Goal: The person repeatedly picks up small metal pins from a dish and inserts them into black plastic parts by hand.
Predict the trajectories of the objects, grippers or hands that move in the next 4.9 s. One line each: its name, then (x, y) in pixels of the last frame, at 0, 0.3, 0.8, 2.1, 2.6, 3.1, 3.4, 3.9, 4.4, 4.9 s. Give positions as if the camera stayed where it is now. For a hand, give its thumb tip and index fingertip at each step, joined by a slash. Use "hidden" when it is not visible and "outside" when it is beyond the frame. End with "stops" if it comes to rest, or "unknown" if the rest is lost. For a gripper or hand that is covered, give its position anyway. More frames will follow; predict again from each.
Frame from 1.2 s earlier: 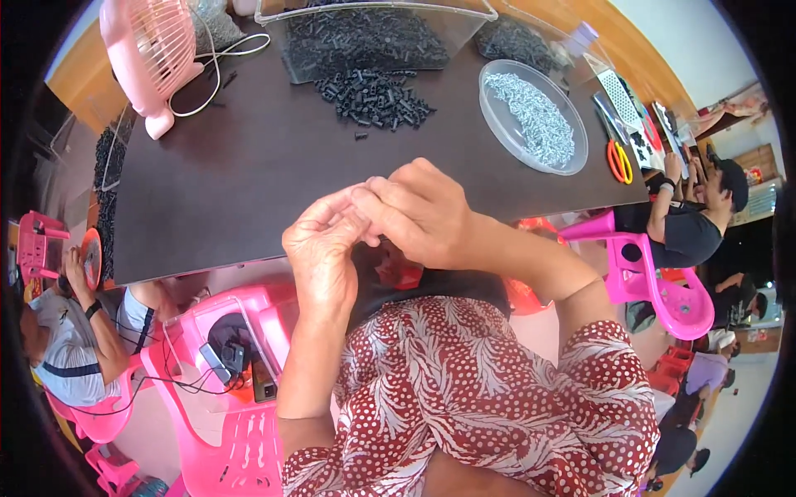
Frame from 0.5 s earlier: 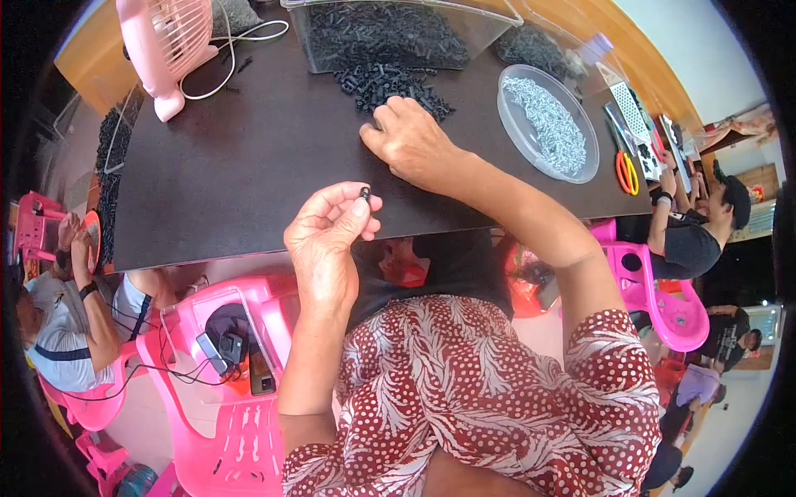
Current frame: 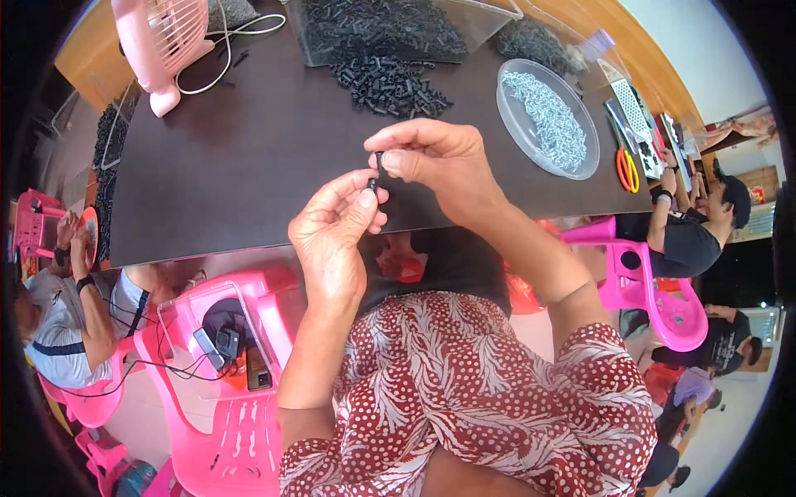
small black plastic part: (372, 185) (375, 187) (376, 193) (387, 204) (391, 204) (389, 213) (392, 213) (389, 215) (388, 213) (385, 210)
small black plastic lever piece: (379, 162) (378, 172) (378, 184) (392, 198) (396, 197) (393, 199) (395, 200) (392, 203) stops
left hand: (371, 191)/(369, 174) (375, 193)/(370, 176) (375, 198)/(371, 181) (378, 200)/(384, 196) (378, 199)/(383, 198) (382, 204)/(387, 203) (384, 208)/(390, 200) (384, 214)/(387, 202) stops
right hand: (389, 159)/(379, 149) (388, 171)/(380, 157) (388, 182)/(383, 171) (402, 200)/(397, 187) (389, 223)/(387, 182) (401, 213)/(386, 190) (400, 198)/(390, 187) (398, 199)/(395, 192) (395, 200)/(391, 191) (393, 209)/(385, 192)

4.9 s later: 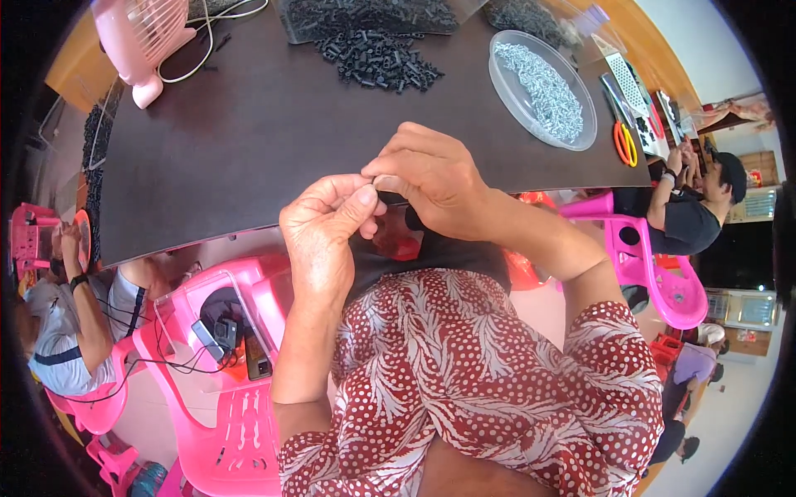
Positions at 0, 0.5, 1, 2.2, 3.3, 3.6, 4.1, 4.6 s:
left hand: (368, 187)/(372, 182) (366, 180)/(371, 180) (350, 185)/(374, 190) (352, 173)/(359, 163) (300, 74)/(312, 58) (311, 76)/(320, 58) (309, 75)/(309, 69) (349, 134)/(352, 131)
right hand: (382, 184)/(372, 167) (376, 204)/(372, 165) (383, 194)/(368, 163) (468, 97)/(462, 64) (514, 44)/(515, 35) (512, 53)/(512, 42) (481, 89)/(483, 81) (379, 132)/(373, 118)

